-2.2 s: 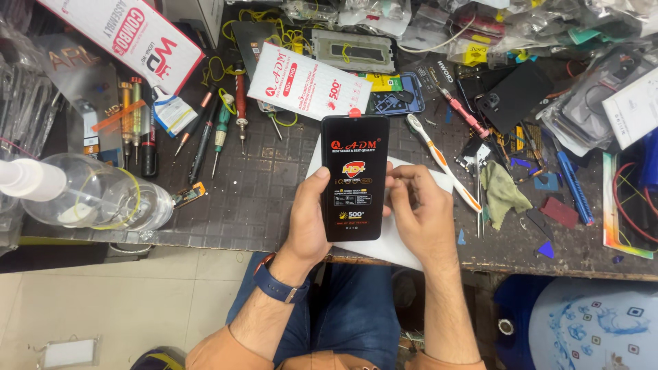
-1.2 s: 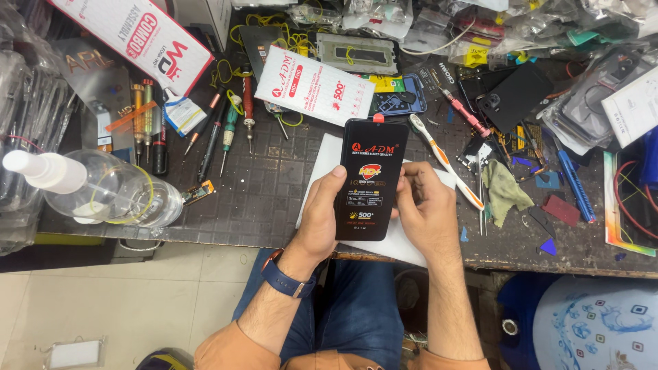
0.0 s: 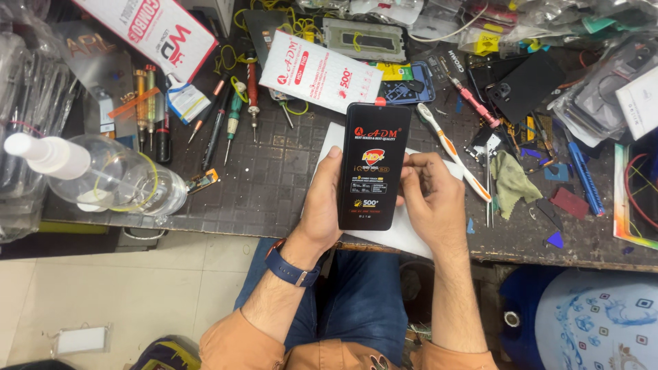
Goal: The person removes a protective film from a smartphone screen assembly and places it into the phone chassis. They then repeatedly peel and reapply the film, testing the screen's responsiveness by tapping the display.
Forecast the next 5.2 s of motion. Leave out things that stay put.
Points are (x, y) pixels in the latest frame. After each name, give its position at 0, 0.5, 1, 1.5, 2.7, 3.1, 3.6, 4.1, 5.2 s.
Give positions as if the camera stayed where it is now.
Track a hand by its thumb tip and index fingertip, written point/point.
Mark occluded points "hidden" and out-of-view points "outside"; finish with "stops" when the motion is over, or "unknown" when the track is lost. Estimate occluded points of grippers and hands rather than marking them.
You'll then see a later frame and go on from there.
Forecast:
left hand: (334, 148)/(390, 148) (339, 150)/(390, 152) (343, 151)/(394, 156) (343, 151)/(393, 156) (344, 152)/(394, 155) (344, 151)/(394, 154) (342, 152)/(391, 154) (342, 151)/(392, 154) (350, 156)/(392, 161)

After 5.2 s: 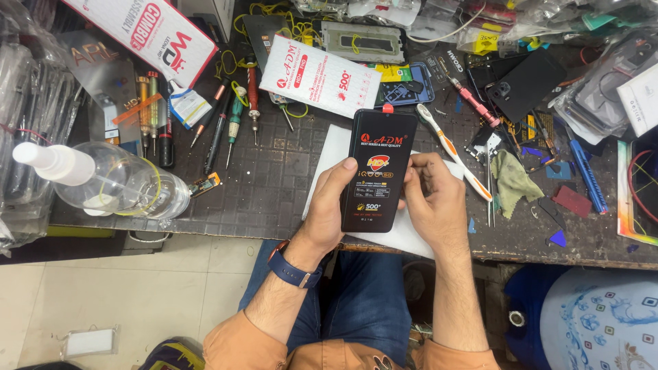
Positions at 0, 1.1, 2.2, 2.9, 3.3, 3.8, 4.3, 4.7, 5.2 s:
left hand: (350, 158)/(393, 162) (359, 168)/(393, 160) (356, 165)/(392, 161) (355, 164)/(392, 159) (356, 164)/(389, 160) (361, 163)/(389, 159) (363, 157)/(389, 153) (356, 159)/(391, 154) (347, 155)/(391, 155)

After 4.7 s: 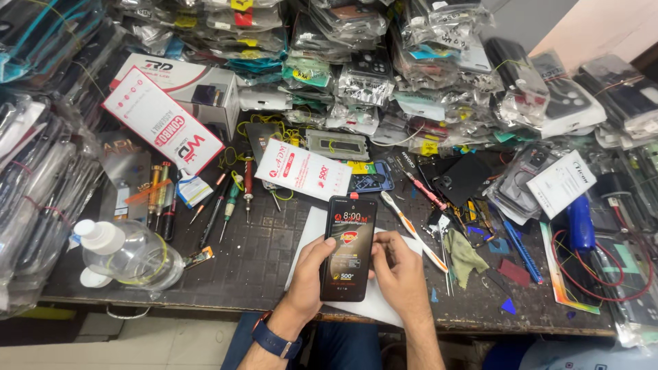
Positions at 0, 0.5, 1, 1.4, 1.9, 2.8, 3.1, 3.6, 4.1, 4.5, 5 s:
smartphone with printed screen film: (347, 249) (347, 248) (347, 247) (346, 249) (348, 247) (349, 245) (347, 247) (344, 249) (341, 258) stops
left hand: (332, 239)/(361, 235) (325, 235)/(362, 236) (333, 241)/(362, 233) (336, 240)/(361, 236) (345, 234)/(360, 232) (347, 231)/(359, 227) (345, 229)/(359, 229) (342, 227)/(355, 227) (340, 233)/(350, 232) (340, 237)/(348, 237) (340, 236)/(347, 240)
right hand: (375, 245)/(374, 241) (374, 245)/(372, 241) (375, 245)/(373, 241) (375, 247)/(374, 242) (374, 243)/(371, 239) (381, 241)/(378, 235) (379, 241)/(377, 238) (377, 242)/(374, 239) (385, 235)/(380, 233) (452, 223)/(440, 223) (370, 260)/(365, 258)

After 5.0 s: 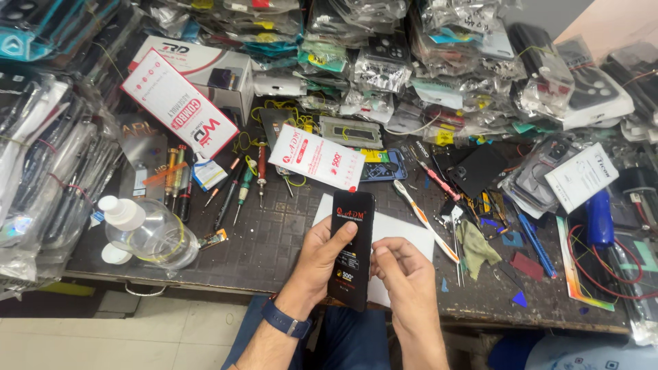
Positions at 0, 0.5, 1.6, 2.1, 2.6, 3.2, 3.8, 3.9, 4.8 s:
right hand: (381, 249)/(376, 247) (390, 234)/(382, 234) (379, 250)/(373, 245) (375, 247)/(369, 243) unknown

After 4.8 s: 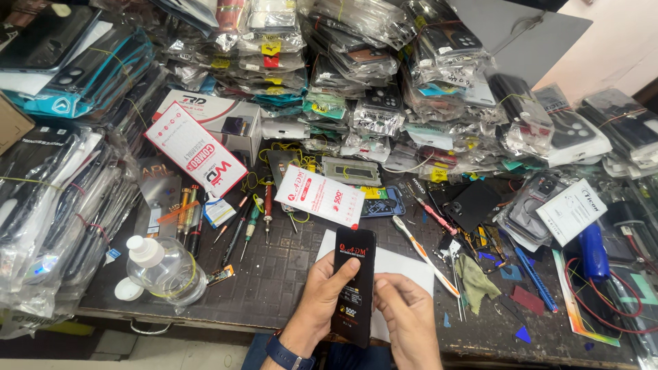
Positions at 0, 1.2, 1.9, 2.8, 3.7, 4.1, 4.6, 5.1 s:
left hand: (355, 259)/(361, 261) (339, 249)/(355, 241) (361, 263)/(361, 246) (352, 260)/(360, 255) (353, 263)/(361, 256) (355, 261)/(364, 256) (358, 261)/(367, 259) (338, 250)/(366, 252)
right hand: (385, 282)/(375, 279) (396, 271)/(387, 272) (395, 272)/(385, 272) (377, 290)/(370, 285) (377, 288)/(371, 288) (380, 287)/(373, 288) (386, 286)/(380, 287) (387, 285)/(384, 276)

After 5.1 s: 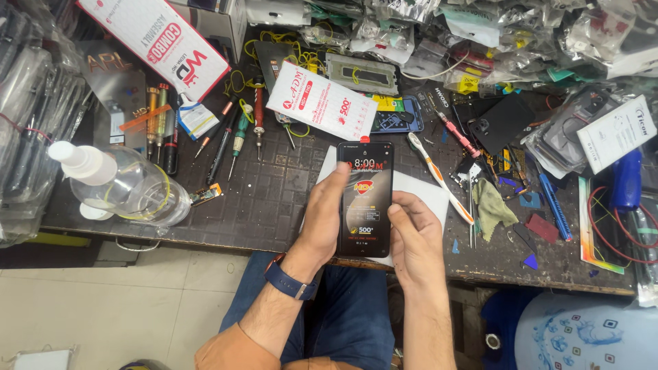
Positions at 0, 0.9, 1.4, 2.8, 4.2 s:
smartphone with printed screen film: (364, 199) (366, 199) (366, 199) (360, 205) (351, 205)
left hand: (340, 167)/(373, 171) (331, 169)/(368, 178) (329, 170)/(366, 175) (367, 181)/(372, 172) (355, 176)/(363, 178)
right hand: (392, 207)/(390, 198) (394, 207)/(390, 197) (394, 205)/(390, 196) (390, 214)/(387, 206) (382, 201)/(374, 199)

